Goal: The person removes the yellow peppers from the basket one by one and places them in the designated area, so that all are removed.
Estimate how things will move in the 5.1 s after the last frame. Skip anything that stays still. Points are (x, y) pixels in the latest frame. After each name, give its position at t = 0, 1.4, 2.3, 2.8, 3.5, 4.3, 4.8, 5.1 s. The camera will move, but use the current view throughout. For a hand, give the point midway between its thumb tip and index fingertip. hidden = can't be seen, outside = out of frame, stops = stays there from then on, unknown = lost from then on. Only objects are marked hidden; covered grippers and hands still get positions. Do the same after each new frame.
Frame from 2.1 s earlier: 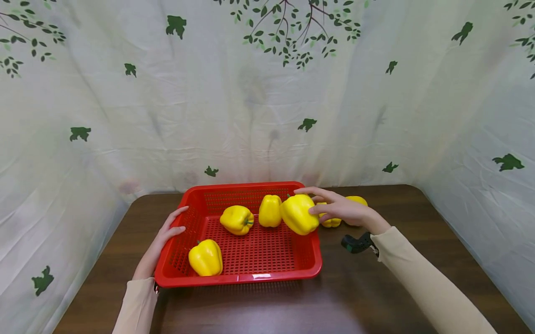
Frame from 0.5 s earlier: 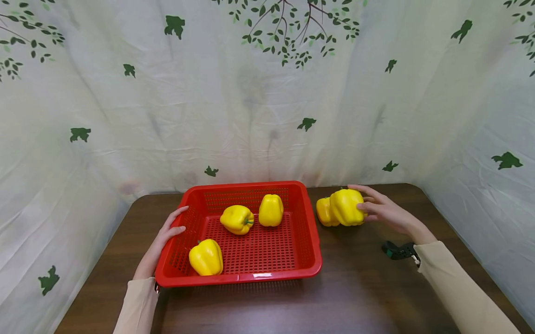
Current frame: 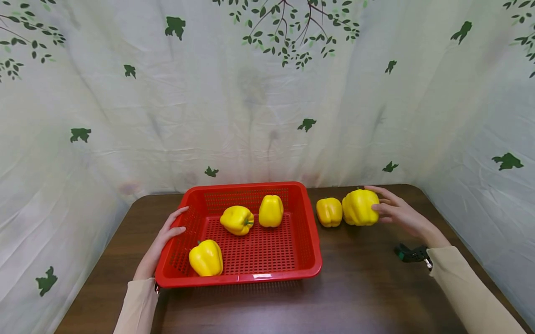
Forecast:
yellow bell pepper: (362, 207) (384, 206) (380, 213) stops
right hand: (360, 196) (383, 196) (376, 203) (383, 197) (372, 191) (320, 199) (294, 199) (278, 201)

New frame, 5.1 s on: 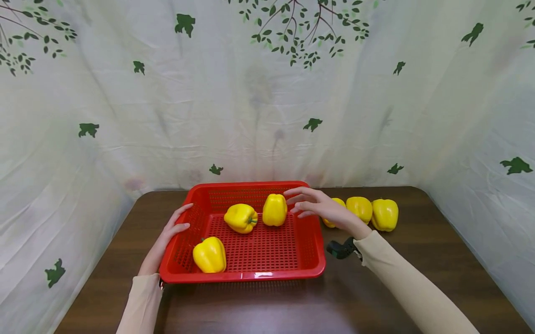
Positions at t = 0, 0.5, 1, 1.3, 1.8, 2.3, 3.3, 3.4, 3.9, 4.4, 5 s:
yellow bell pepper: (210, 255) (210, 255) (210, 255) (210, 255) (210, 255) (210, 255) (216, 251) (219, 249) (226, 240) (239, 229) (258, 218)
right hand: (282, 200) (259, 206) (243, 212) (233, 220) (216, 237) (207, 247) (210, 243) (211, 241) (220, 230) (233, 219) (253, 207)

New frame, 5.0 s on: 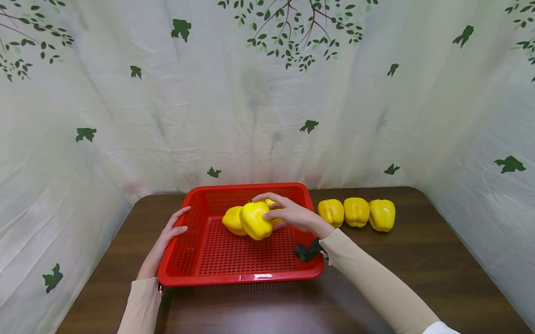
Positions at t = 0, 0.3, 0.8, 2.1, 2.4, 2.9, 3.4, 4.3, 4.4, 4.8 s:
yellow bell pepper: (256, 220) (267, 216) (282, 213) (319, 207) (326, 209) (334, 217) (337, 229) (338, 243) stops
right hand: (251, 209) (262, 205) (279, 202) (318, 196) (325, 199) (333, 206) (336, 218) (336, 232) stops

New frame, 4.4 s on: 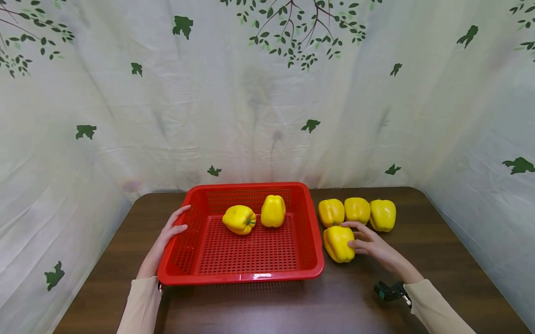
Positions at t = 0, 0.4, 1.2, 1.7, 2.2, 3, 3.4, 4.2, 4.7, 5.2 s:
right hand: (336, 232) (337, 233) (340, 234) (342, 231) (343, 219) (314, 207) (299, 202) (273, 198) (272, 201) (269, 203)

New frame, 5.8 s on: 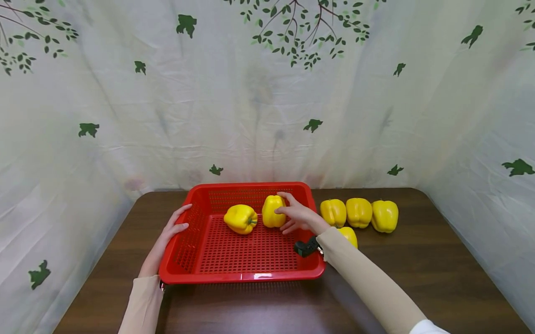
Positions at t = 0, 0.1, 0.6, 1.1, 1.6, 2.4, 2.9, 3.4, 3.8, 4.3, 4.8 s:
yellow bell pepper: (273, 212) (273, 212) (269, 210) (270, 209) (278, 210) (291, 210) (304, 208) (317, 209) (327, 211) (338, 214) (355, 219)
right hand: (269, 202) (268, 202) (267, 198) (270, 196) (278, 197) (287, 199) (302, 195) (314, 199) (326, 200) (337, 204) (352, 208)

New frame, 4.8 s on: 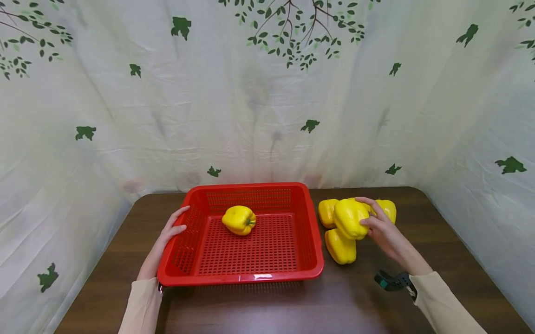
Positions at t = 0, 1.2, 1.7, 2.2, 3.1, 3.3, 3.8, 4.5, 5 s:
yellow bell pepper: (352, 219) (371, 234) (371, 241) stops
right hand: (350, 208) (370, 223) (369, 231) (365, 234) (369, 222) (368, 217) (365, 216) (364, 217) (343, 210)

